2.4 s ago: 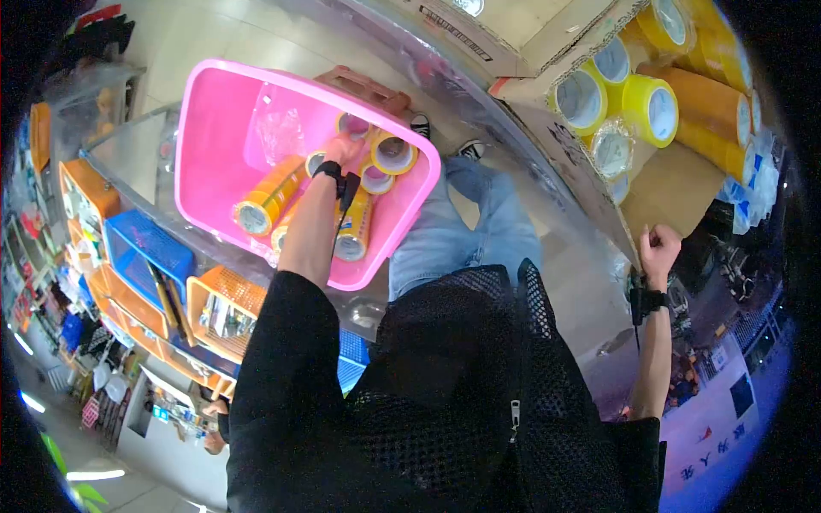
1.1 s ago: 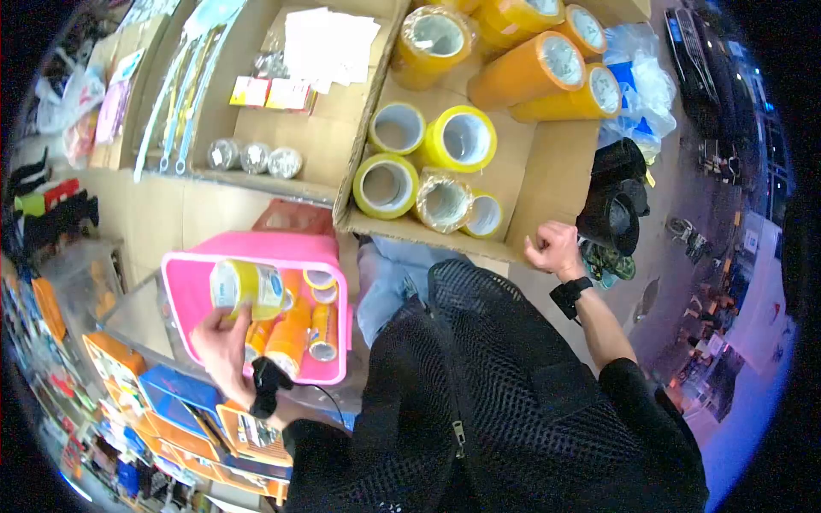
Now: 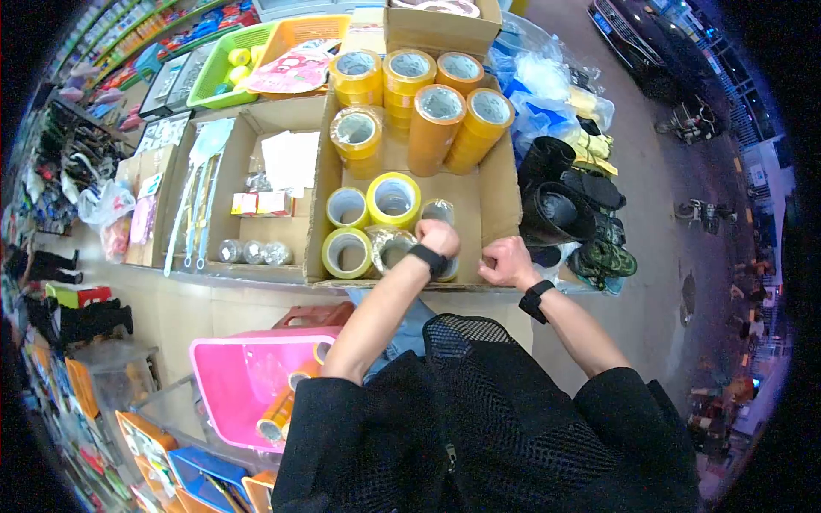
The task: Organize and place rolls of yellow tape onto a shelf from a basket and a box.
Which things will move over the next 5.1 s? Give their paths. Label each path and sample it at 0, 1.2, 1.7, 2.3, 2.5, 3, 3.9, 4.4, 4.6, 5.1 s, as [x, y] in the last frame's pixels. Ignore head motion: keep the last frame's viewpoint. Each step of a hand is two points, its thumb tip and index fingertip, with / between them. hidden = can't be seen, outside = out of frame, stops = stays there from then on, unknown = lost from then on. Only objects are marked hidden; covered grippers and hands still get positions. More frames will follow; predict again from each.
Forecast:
wide yellow tape roll: [325, 351] [326, 355] [307, 363] [439, 161] [469, 190] [469, 213] [473, 235] stops
medium yellow tape stack: [301, 381] [301, 381] [301, 381] [301, 381] [301, 381] [301, 381] [304, 378] [309, 379] [304, 372] [263, 330]
left hand: [447, 246]/[445, 242] [331, 362]/[322, 365] [303, 364]/[296, 377] [284, 352]/[286, 346] [313, 360]/[315, 356] [314, 361]/[314, 359] [311, 376]/[305, 378] [312, 358]/[318, 363] [287, 371]/[293, 368] [217, 363]/[233, 362]
right hand: [481, 263]/[494, 261] [468, 262]/[484, 261] [331, 379]/[284, 336] [441, 176]/[444, 116] [465, 201]/[462, 154] [462, 224]/[465, 181] [458, 269]/[462, 246] [458, 275]/[461, 253] stops

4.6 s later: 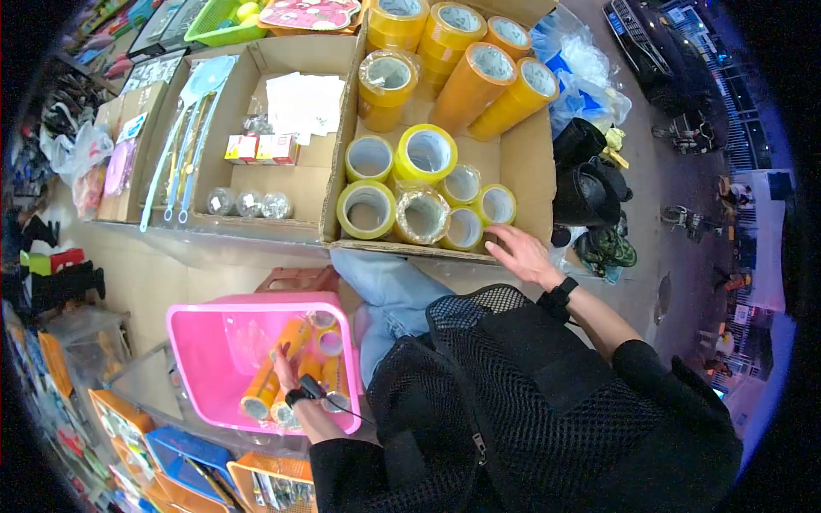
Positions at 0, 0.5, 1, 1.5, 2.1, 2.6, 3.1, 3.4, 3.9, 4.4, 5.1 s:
medium yellow tape stack: [291, 341] [269, 303] [426, 200] [518, 147] [490, 160] [501, 161] stops
thick wrapped amber tape stack: [286, 405] [286, 405] [286, 405] [286, 405] [286, 405] [286, 405] [286, 405] [267, 384] [296, 394] stops
left hand: [274, 342]/[281, 337] [214, 346]/[234, 344] [449, 259]/[445, 246] [377, 194]/[369, 194] [367, 198]/[359, 198] [301, 349]/[293, 349] [301, 334]/[289, 330] [260, 375]/[233, 384] [294, 405]/[264, 418] [288, 397]/[267, 413] [281, 390]/[253, 406]
right hand: [489, 244]/[490, 227] [491, 238]/[493, 222] [444, 248]/[411, 191] [538, 158]/[542, 98] [486, 178]/[488, 133] [474, 269]/[473, 233] [474, 270]/[474, 233] [478, 275]/[466, 207] [413, 227]/[400, 207] [351, 298]/[337, 292] [461, 239]/[456, 214]

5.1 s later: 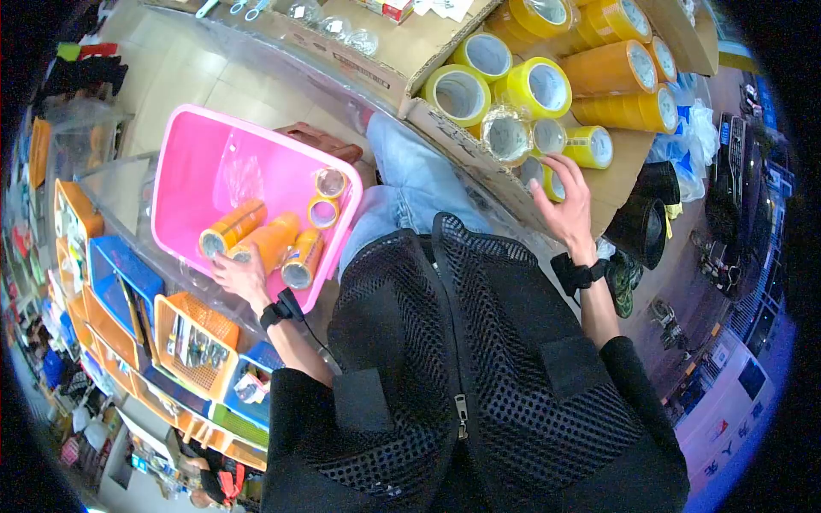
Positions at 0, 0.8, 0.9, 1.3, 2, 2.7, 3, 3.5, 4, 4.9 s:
thick wrapped amber tape stack: [266, 245] [265, 239] [265, 239] [265, 243] [243, 229] [578, 9] [588, 3] outside stops
tall amber tape stack: [232, 227] [232, 227] [232, 227] [232, 227] [232, 227] [232, 227] [232, 227] [232, 227] [233, 228] [163, 97]
left hand: [252, 237]/[213, 243] [400, 209]/[394, 192] [364, 202]/[356, 183] [271, 263]/[223, 254] [248, 239]/[191, 225] [611, 24]/outside [616, 26]/outside [261, 206]/[230, 194] [235, 225]/[219, 242] [109, 203]/[80, 185]
right hand: [536, 180]/[545, 156] [526, 192]/[532, 168] [527, 191]/[532, 166] [525, 191]/[535, 167] [525, 196]/[536, 181] [525, 201]/[542, 201] [529, 201]/[545, 201] [522, 190]/[540, 193] [523, 191]/[538, 197] [524, 197]/[540, 203]

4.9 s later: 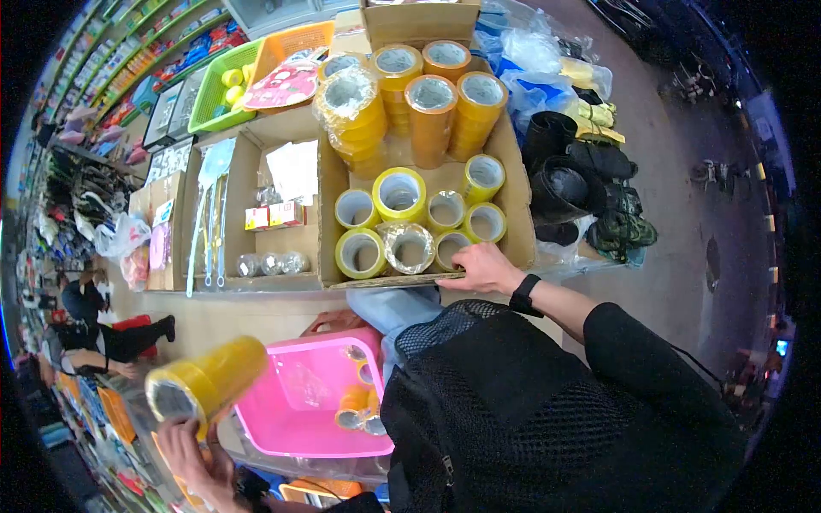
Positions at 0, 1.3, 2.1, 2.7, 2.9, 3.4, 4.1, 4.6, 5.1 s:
tall amber tape stack: [205, 382] [456, 125] [438, 138] [443, 148] stops
short yellow tape stack in loose wrap: [358, 354] [358, 354] [358, 354] [358, 354] [358, 354] [358, 354] [357, 362] [280, 358] [397, 241]
narrow yellow tape roll: [368, 371] [368, 371] [368, 371] [368, 371] [368, 371] [375, 366] [368, 380] [290, 404] [339, 236]
left hand: [207, 423]/[193, 420] [493, 143]/[481, 137] [453, 159]/[452, 149] [288, 335]/[277, 331] [327, 376]/[313, 376] [383, 370]/[378, 358] [363, 360]/[358, 358] [271, 382]/[277, 385] [376, 241]/[365, 242]

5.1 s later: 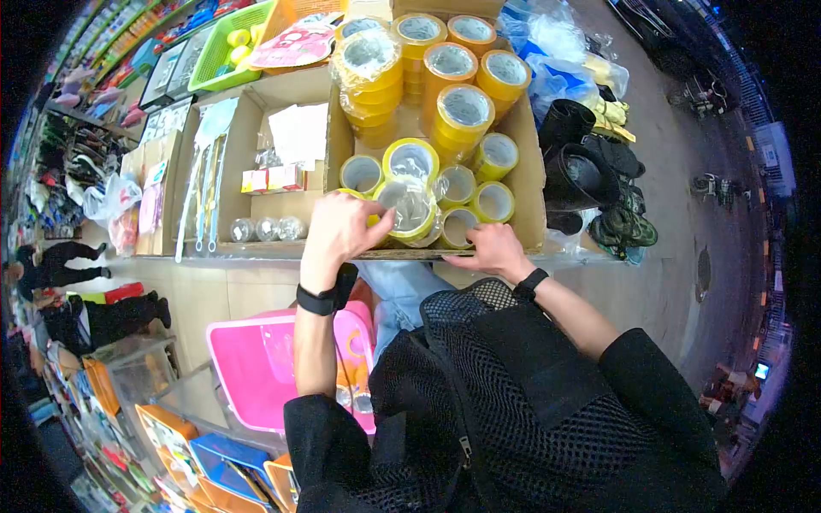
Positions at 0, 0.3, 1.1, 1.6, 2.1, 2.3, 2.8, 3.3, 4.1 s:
short yellow tape stack in loose wrap: [410, 212] [409, 212] [408, 211] [408, 211] [408, 211] [408, 211] [408, 211] [398, 212] [363, 221]
narrow yellow tape roll: [348, 201] [351, 213] [358, 204] [369, 172] [367, 162] [369, 157] [367, 162] stops
left hand: [389, 210]/[376, 210] [389, 232]/[382, 208] [352, 226]/[350, 172] [373, 182]/[378, 132] [364, 184]/[376, 132] [368, 183]/[374, 127] [367, 179]/[361, 132] [398, 229]/[389, 175] [228, 319]/[224, 324]

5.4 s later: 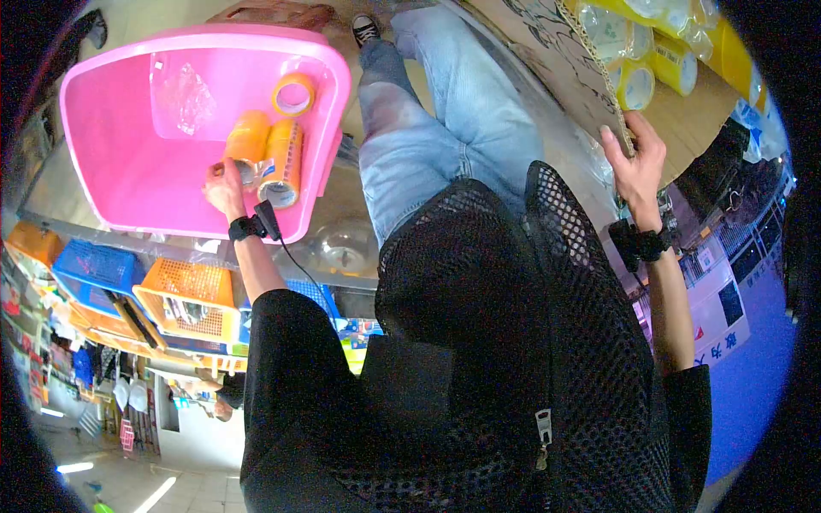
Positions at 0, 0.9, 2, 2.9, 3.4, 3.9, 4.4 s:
left hand: [226, 154]/[213, 161] [266, 191]/[257, 198] unknown
right hand: [600, 124]/[614, 111] [607, 118]/[617, 113] [625, 144]/[632, 137] [626, 143]/[633, 139] [625, 132]/[638, 133] [608, 118]/[623, 119] [604, 119]/[621, 120]

